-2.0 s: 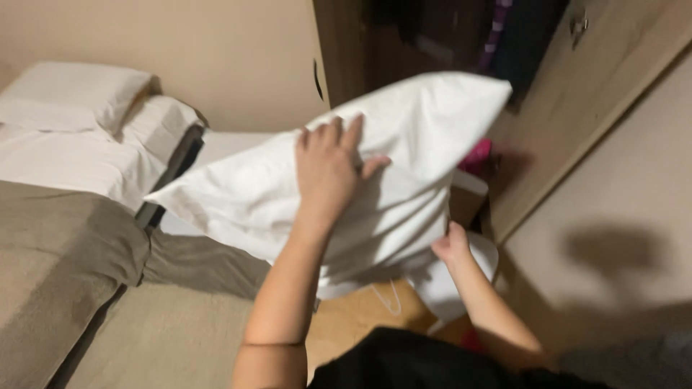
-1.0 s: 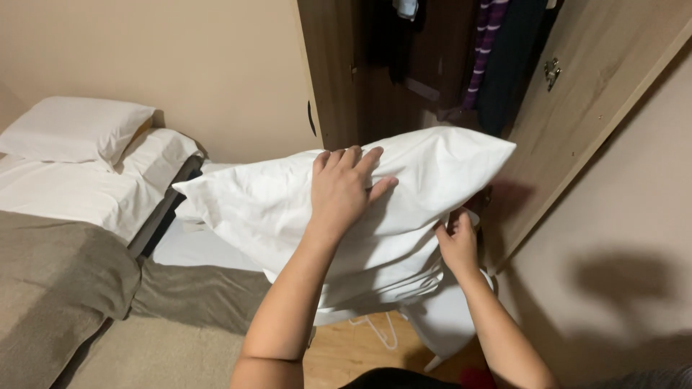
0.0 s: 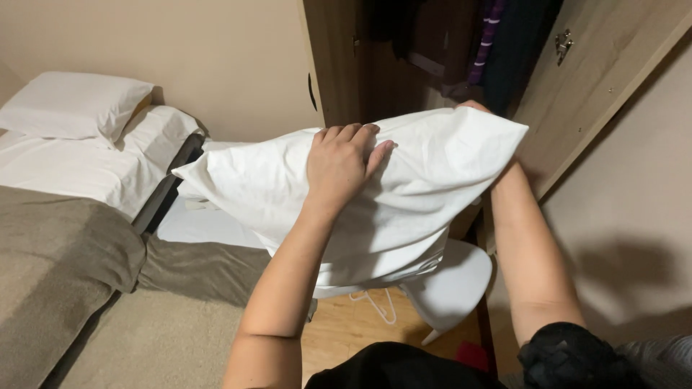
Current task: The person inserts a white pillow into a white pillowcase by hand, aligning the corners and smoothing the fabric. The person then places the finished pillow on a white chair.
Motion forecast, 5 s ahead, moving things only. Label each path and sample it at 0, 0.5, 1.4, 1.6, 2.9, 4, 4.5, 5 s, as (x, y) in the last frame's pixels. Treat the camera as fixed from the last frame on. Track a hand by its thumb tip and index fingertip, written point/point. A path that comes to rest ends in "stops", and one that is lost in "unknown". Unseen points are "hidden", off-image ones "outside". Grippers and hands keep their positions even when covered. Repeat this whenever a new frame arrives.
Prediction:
white pillowcase: (373, 205) (376, 206) (380, 199) (394, 211) (439, 189) (417, 242) (420, 237) (411, 242)
white pillow with green logo: hidden hidden hidden hidden hidden (300, 236) (321, 215) (320, 222)
left hand: (387, 147)/(375, 131) (392, 155)/(384, 138) (286, 136)/(290, 159) (301, 134)/(307, 159) (318, 208)/(325, 200) (357, 204)/(356, 181) (366, 224)/(366, 198) (362, 229)/(358, 205)
right hand: (492, 107)/(469, 103) (466, 107)/(463, 108) (449, 139)/(463, 106) (332, 173)/(350, 110) (539, 113)/(529, 122) (408, 220)/(417, 193) (418, 206)/(421, 197) (388, 204)/(364, 199)

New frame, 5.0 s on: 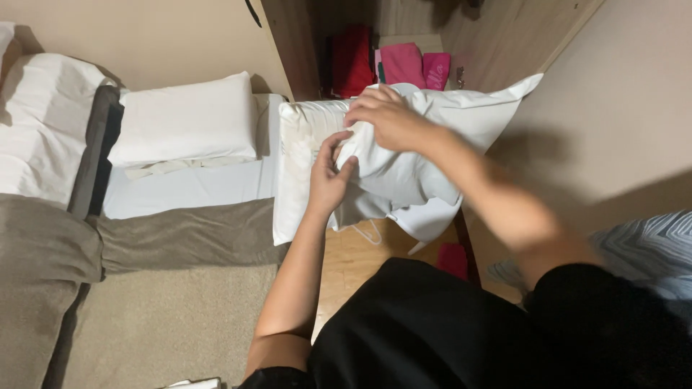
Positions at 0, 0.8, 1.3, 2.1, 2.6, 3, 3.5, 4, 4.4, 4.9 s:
white pillowcase: (411, 160) (430, 146) (422, 136) (415, 153) (394, 116) (412, 135) (408, 148) (412, 154) (407, 169) (403, 156)
white pillow with green logo: (305, 157) (312, 109) (283, 66) (257, 42) outside (369, 17) (288, 90) (290, 91) (297, 92) (365, 58)
left hand: (355, 156)/(345, 130) (358, 176)/(342, 143) (291, 135)/(304, 127) (323, 34)/(329, 10) (311, 45)/(327, 15) (369, 74)/(363, 61) (427, 44)/(401, 67) (433, 71)/(397, 92) (436, 68)/(433, 58) (360, 142)/(346, 116)
right hand: (379, 123)/(350, 121) (410, 72)/(418, 63) unknown

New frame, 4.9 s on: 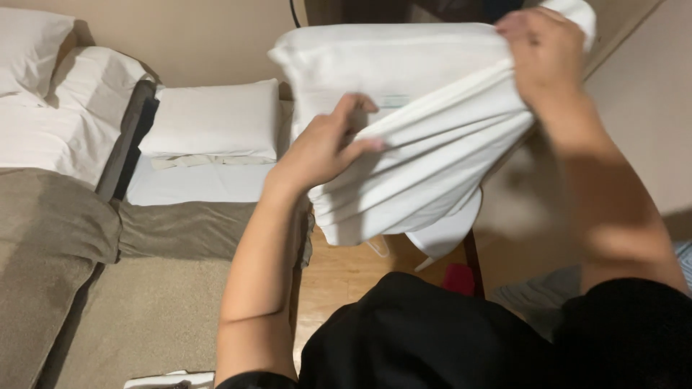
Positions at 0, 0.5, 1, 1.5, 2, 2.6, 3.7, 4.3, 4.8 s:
white pillowcase: (422, 162) (420, 171) (411, 179) (406, 198) (400, 207) (414, 204) (443, 192) (446, 194) (432, 184)
white pillow with green logo: (395, 70) (429, 74) (417, 85) (420, 120) (403, 132) (420, 125) (426, 110) (430, 112) (423, 101)
left hand: (384, 143)/(372, 119) (384, 121)/(386, 115) (302, 134)/(318, 127) (243, 40)/(256, 54) (290, 138)/(285, 126) (289, 48)/(292, 65) (382, 109)/(405, 78) (357, 117)/(373, 103) (400, 151)/(388, 75)
right hand: (511, 20)/(496, 29) (465, 64)/(469, 37) (418, 89)/(423, 57) (364, 140)/(361, 115) (340, 168)/(344, 119) (366, 159)/(373, 101) (423, 58)/(428, 75) (515, 52)/(514, 4) (532, 22)/(530, 30)

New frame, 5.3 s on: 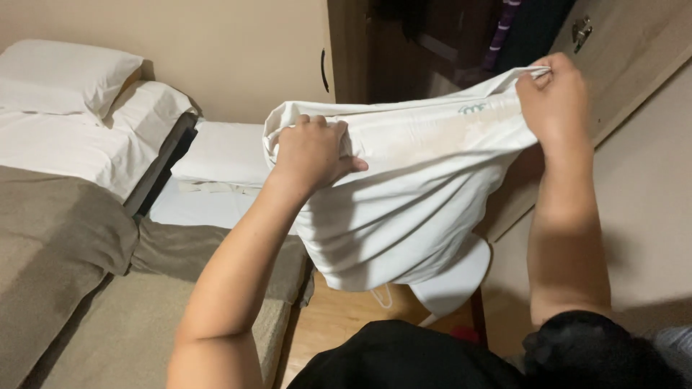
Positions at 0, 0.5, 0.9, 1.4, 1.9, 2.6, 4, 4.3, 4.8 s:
white pillowcase: (395, 216) (395, 225) (395, 227) (396, 225) (400, 228) (401, 235) (397, 217) (404, 214) (393, 196)
white pillow with green logo: (405, 138) (397, 158) (399, 157) (408, 154) (411, 165) (398, 185) (356, 150) (366, 138) (334, 138)
left hand: (369, 165)/(338, 137) (376, 145)/(362, 133) (367, 143)/(361, 144) (374, 137)/(362, 143) (407, 124)/(386, 129) (396, 115)/(395, 125) (441, 152)/(434, 126) (446, 162)/(459, 116) (414, 126)/(395, 122)
right hand: (529, 80)/(534, 78) (394, 121)/(397, 130) (387, 132)/(392, 83) (432, 75)/(428, 92) (436, 81)/(426, 89) (411, 158)/(410, 155) (429, 108)/(442, 83) (480, 102)/(471, 66) (429, 150)/(420, 118)

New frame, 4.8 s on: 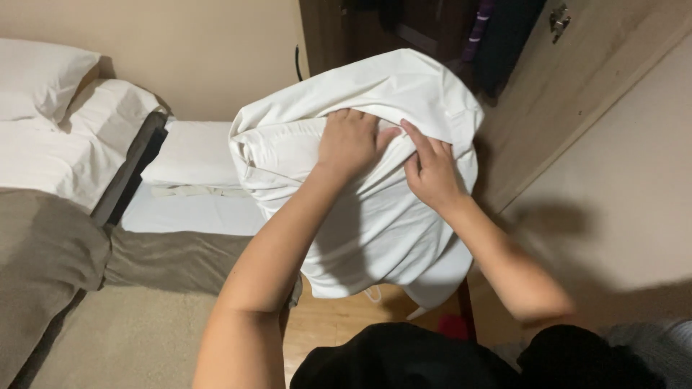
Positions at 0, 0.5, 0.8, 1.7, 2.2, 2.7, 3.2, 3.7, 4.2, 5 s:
white pillowcase: (373, 205) (359, 206) (343, 222) (383, 227) (412, 201) (412, 197) (375, 198) (389, 208) (373, 205) (384, 207)
white pillow with green logo: (308, 146) (335, 147) (279, 174) (362, 159) (415, 162) (392, 173) (371, 182) hidden hidden hidden
left hand: (392, 131)/(372, 126) (350, 157)/(325, 134) (359, 163)/(334, 156) (278, 135)/(283, 136) (317, 165)/(333, 167) (338, 173)/(347, 143) (320, 200)/(319, 182) (272, 169)/(279, 169) (246, 145)/(253, 159) (270, 161)/(245, 138)
right hand: (409, 155)/(399, 123) (410, 162)/(414, 125) (355, 203)/(354, 172) (395, 137)/(401, 130) (458, 139)/(463, 130) (496, 128)/(478, 116) (428, 165)/(425, 178) (473, 167)/(472, 175) (518, 112)/(556, 78) (606, 94)/(607, 89)

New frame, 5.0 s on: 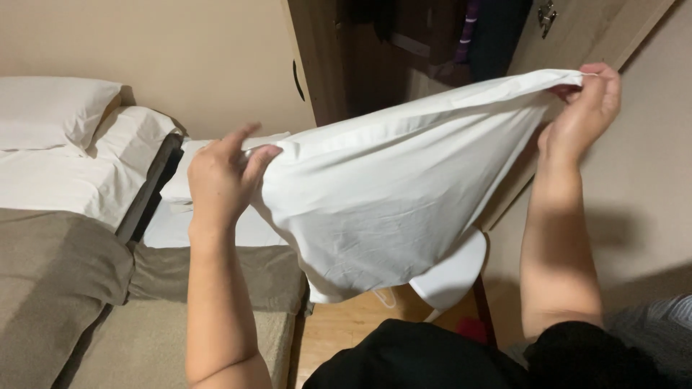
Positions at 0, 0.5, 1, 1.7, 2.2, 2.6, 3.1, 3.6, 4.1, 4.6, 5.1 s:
white pillowcase: (384, 194) (378, 204) (373, 207) (373, 197) (419, 114) (345, 217) (348, 245) (353, 252) (355, 264) (360, 262) (360, 254)
left hand: (279, 154)/(257, 136) (257, 140)/(268, 148) (385, 163)/(348, 126) (319, 126)/(316, 146) (317, 43)/(307, 80) (291, 171)/(295, 185) (291, 232)/(280, 224) (297, 253)/(258, 233) (288, 251)/(258, 240) (308, 242)/(276, 225) (358, 239)/(349, 222)
right hand: (584, 81)/(583, 76) (386, 152)/(390, 116) (387, 129)/(384, 125) (451, 134)/(450, 103) (591, 66)/(591, 57) (369, 240)/(366, 239) (291, 328)/(292, 330) (289, 336)/(286, 336) (353, 260)/(348, 251) (382, 241)/(381, 229) (380, 240)/(382, 225)

